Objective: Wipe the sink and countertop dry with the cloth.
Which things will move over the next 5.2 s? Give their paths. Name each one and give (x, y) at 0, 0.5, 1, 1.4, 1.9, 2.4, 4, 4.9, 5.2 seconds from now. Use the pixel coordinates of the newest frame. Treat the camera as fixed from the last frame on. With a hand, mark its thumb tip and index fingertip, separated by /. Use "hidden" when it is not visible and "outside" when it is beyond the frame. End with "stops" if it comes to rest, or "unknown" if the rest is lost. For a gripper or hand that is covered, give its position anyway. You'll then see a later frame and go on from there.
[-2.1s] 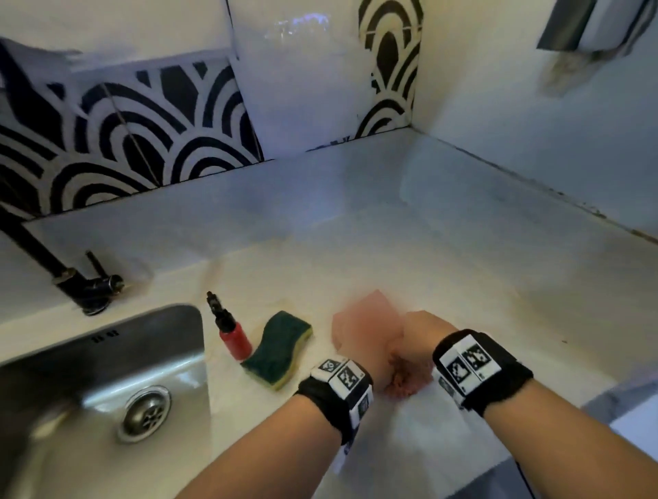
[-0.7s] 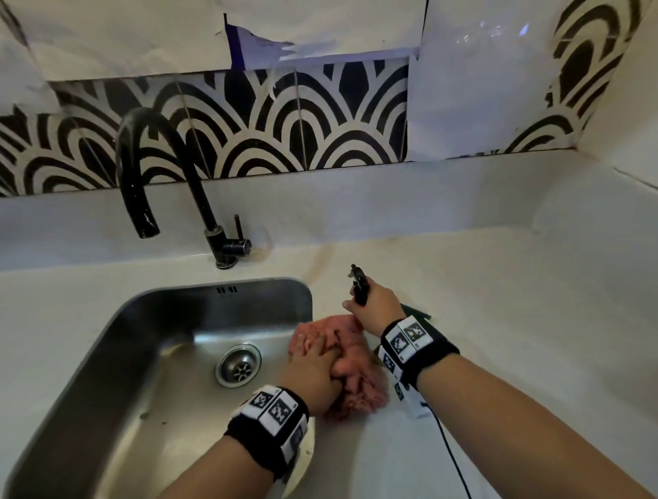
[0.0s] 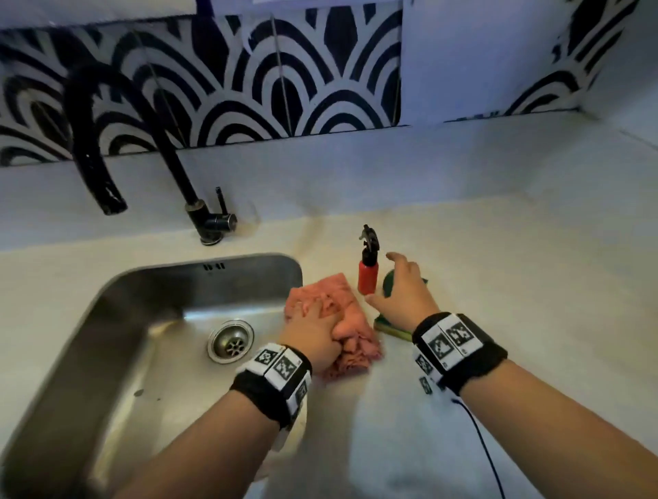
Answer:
pink cloth: (337, 323) (370, 485) outside outside outside (17, 340) outside (313, 458) (370, 426)
left hand: (336, 338)/(344, 307) (369, 492)/(371, 424) outside outside/(38, 498) outside outside outside outside/(283, 461) (295, 455)/(337, 418)
right hand: (369, 297)/(387, 255) (344, 428)/(334, 405) outside outside outside (29, 336)/(35, 303) outside (342, 455)/(363, 404) (389, 426)/(410, 376)

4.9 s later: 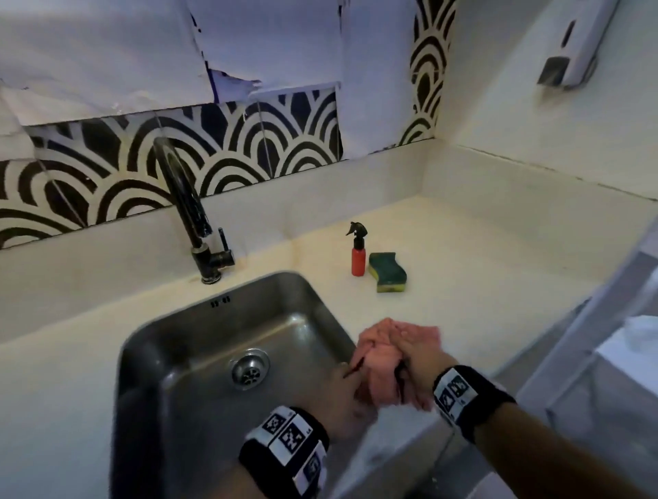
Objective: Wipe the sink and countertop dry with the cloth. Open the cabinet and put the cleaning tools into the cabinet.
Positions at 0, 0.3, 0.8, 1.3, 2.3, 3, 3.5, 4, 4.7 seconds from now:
pink cloth: (391, 360) (411, 333) (438, 290) (440, 266) (445, 278) stops
left hand: (369, 404)/(376, 366) (379, 364)/(392, 334) (439, 318)/(438, 295) (437, 300)/(435, 277) (344, 476)/(346, 435) outside/(317, 464) outside/(329, 459) outside/(328, 458) outside/(327, 460)
right hand: (400, 364)/(397, 332) (416, 341)/(415, 308) (438, 290)/(433, 272) (440, 261)/(429, 249) (386, 491)/(382, 493) outside outside outside outside

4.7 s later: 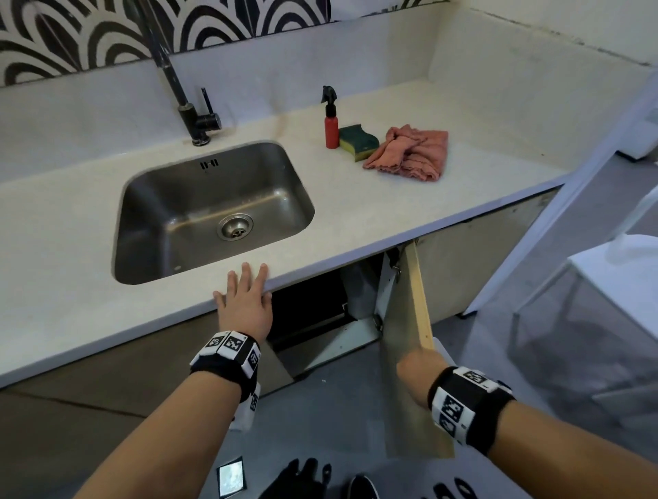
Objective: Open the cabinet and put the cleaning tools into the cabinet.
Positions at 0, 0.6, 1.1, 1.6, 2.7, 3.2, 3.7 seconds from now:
wooden cabinet door: (409, 345) (426, 341) (439, 338) (445, 329) stops
wooden cabinet door: (149, 376) (149, 376) (156, 375) (157, 392) (131, 483) (102, 485) (78, 455)
left hand: (265, 290)/(262, 263) (266, 303)/(266, 273) (250, 337)/(246, 299) (249, 331)/(236, 341) outside outside (131, 446)/(126, 398)

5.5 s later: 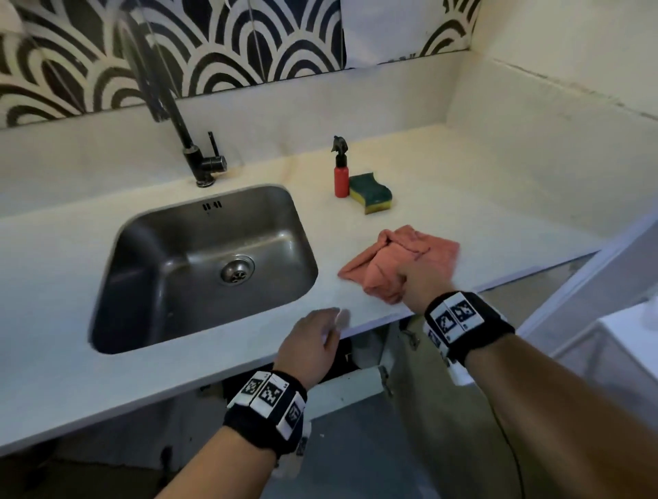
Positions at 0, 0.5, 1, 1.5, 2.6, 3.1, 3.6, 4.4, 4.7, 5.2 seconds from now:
pink cloth: (399, 261) (252, 419) (259, 450) (288, 424) (273, 356) (278, 356) (269, 360) stops
left hand: (339, 323)/(341, 306) (258, 429)/(262, 425) (243, 474)/(263, 442) (279, 416)/(266, 416) (264, 381)/(256, 359) (268, 383)/(268, 369) (290, 396)/(299, 388) (307, 323)/(317, 301) (337, 273)/(342, 254) (353, 268)/(356, 266)
right hand: (404, 282)/(397, 272) (272, 480)/(263, 485) (270, 463)/(278, 375) (300, 417)/(301, 410) (284, 352)/(283, 352) (292, 366)/(293, 360) (303, 388)/(301, 388) (343, 280)/(337, 278) (369, 235)/(367, 222) (360, 215)/(364, 187)

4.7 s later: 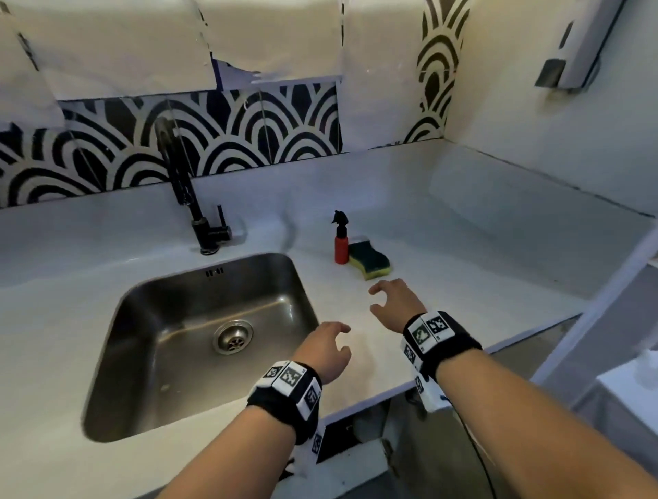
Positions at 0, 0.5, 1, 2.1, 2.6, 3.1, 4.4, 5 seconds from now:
green and yellow sponge: (369, 259) (364, 256) (366, 274) (386, 275) (338, 335) (296, 456) (313, 444) (270, 432)
red spray bottle with black nozzle: (341, 243) (341, 243) (341, 243) (329, 258) (286, 327) (229, 457) (289, 447) (247, 447)
left hand: (347, 343)/(350, 323) (359, 335)/(361, 333) (346, 288)/(345, 287) (338, 256)/(328, 253) (301, 328)/(291, 320) (251, 463)/(246, 442) (299, 455)/(290, 448) (253, 447)/(245, 442)
right hand: (375, 304)/(371, 291) (361, 282)/(363, 255) (373, 289)/(376, 274) (389, 298)/(400, 280) (337, 373)/(357, 344) outside/(319, 462) (313, 463)/(322, 442) (271, 452)/(284, 413)

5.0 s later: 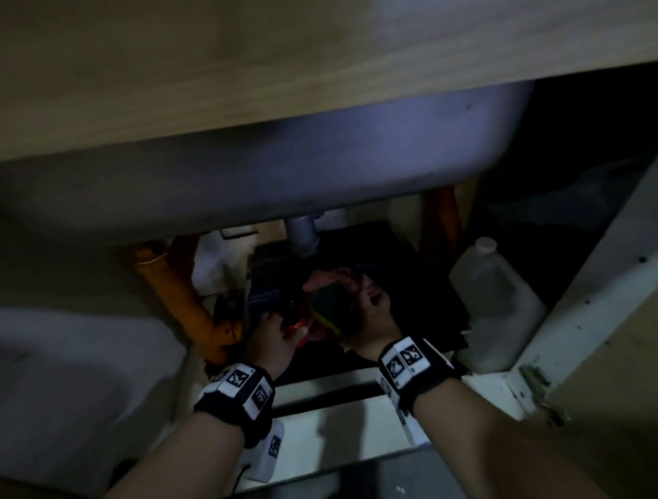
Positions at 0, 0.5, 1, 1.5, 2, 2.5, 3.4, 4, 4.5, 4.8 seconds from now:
pink cloth: (337, 286) (344, 301) (386, 289) (386, 291) (386, 291) (386, 291) hidden hidden hidden hidden
green and yellow sponge: (334, 309) (304, 338) (350, 315) (324, 336) (317, 335) (324, 330) hidden hidden hidden hidden
red spray bottle with black nozzle: (296, 325) (272, 339) (285, 337) (288, 322) (291, 318) (288, 318) hidden hidden hidden hidden
wooden cabinet door: (612, 381) (612, 381) (612, 381) (612, 381) (612, 381) (612, 381) outside outside outside outside
left hand: (305, 327)/(292, 322) (278, 334)/(269, 320) (290, 335)/(281, 329) (289, 325)/(284, 311) (295, 323)/(285, 310) (312, 355)/(302, 349) unknown
right hand: (335, 338)/(358, 287) (301, 361)/(320, 302) (344, 322)/(372, 284) (312, 348)/(326, 312) (331, 338)/(328, 328) (368, 335)/(369, 328) unknown

